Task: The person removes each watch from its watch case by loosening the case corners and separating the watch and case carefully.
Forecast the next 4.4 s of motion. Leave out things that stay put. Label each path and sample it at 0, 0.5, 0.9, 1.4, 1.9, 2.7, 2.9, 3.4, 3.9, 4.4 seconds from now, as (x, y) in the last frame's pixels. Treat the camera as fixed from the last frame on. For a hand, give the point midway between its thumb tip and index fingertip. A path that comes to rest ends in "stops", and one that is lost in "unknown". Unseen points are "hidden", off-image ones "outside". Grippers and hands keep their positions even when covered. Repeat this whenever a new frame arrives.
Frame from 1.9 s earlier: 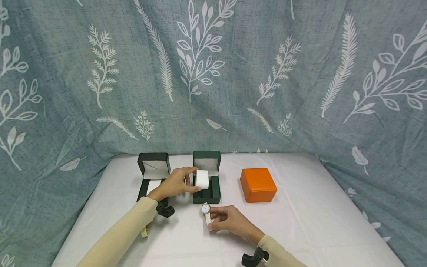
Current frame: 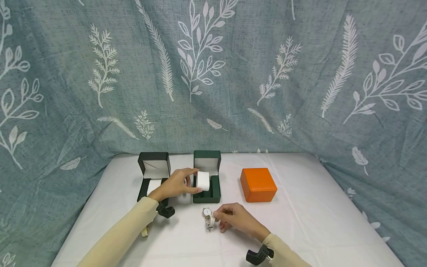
right hand: (219, 213) (221, 200) (222, 190) (221, 186) stops

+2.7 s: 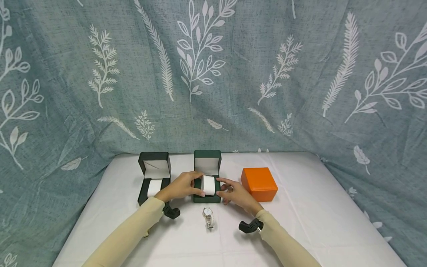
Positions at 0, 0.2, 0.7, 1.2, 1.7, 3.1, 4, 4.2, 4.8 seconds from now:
left hand: (211, 182) (211, 182) (211, 183) (210, 183) (210, 181) (215, 178) (234, 177) (239, 180) (251, 181)
right hand: (221, 184) (221, 184) (221, 184) (221, 184) (221, 184) (228, 180) (254, 176) (260, 175) (274, 176)

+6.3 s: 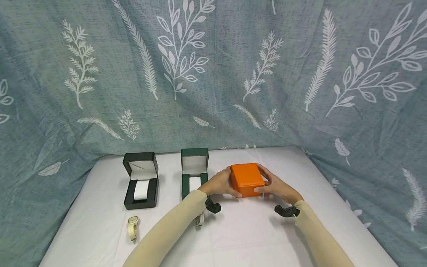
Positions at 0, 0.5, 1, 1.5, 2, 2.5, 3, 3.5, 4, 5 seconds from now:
right hand: (259, 174) (258, 174) (259, 174) (259, 172) (258, 168) (258, 165) (258, 160) (258, 158) (260, 163) (261, 159)

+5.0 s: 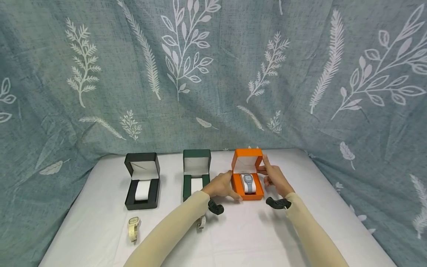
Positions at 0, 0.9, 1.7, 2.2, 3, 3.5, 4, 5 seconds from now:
right hand: (264, 162) (264, 161) (261, 173) (260, 179) stops

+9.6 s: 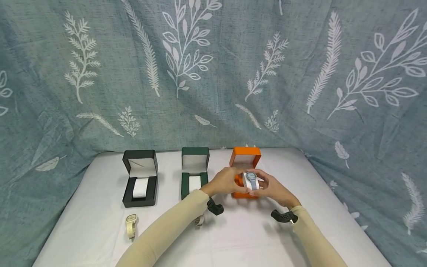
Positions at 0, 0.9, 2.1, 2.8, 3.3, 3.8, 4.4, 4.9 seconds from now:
blue-grey digital watch: (252, 179) (254, 179) (261, 181) (253, 184) (251, 175) (240, 179) (243, 183) (254, 191)
white watch cushion: (249, 181) (247, 182) (242, 181) (245, 185) (243, 184) (244, 189) stops
left hand: (252, 180) (251, 180) (244, 177) (247, 181) (246, 179) (248, 180) (249, 184) (249, 184)

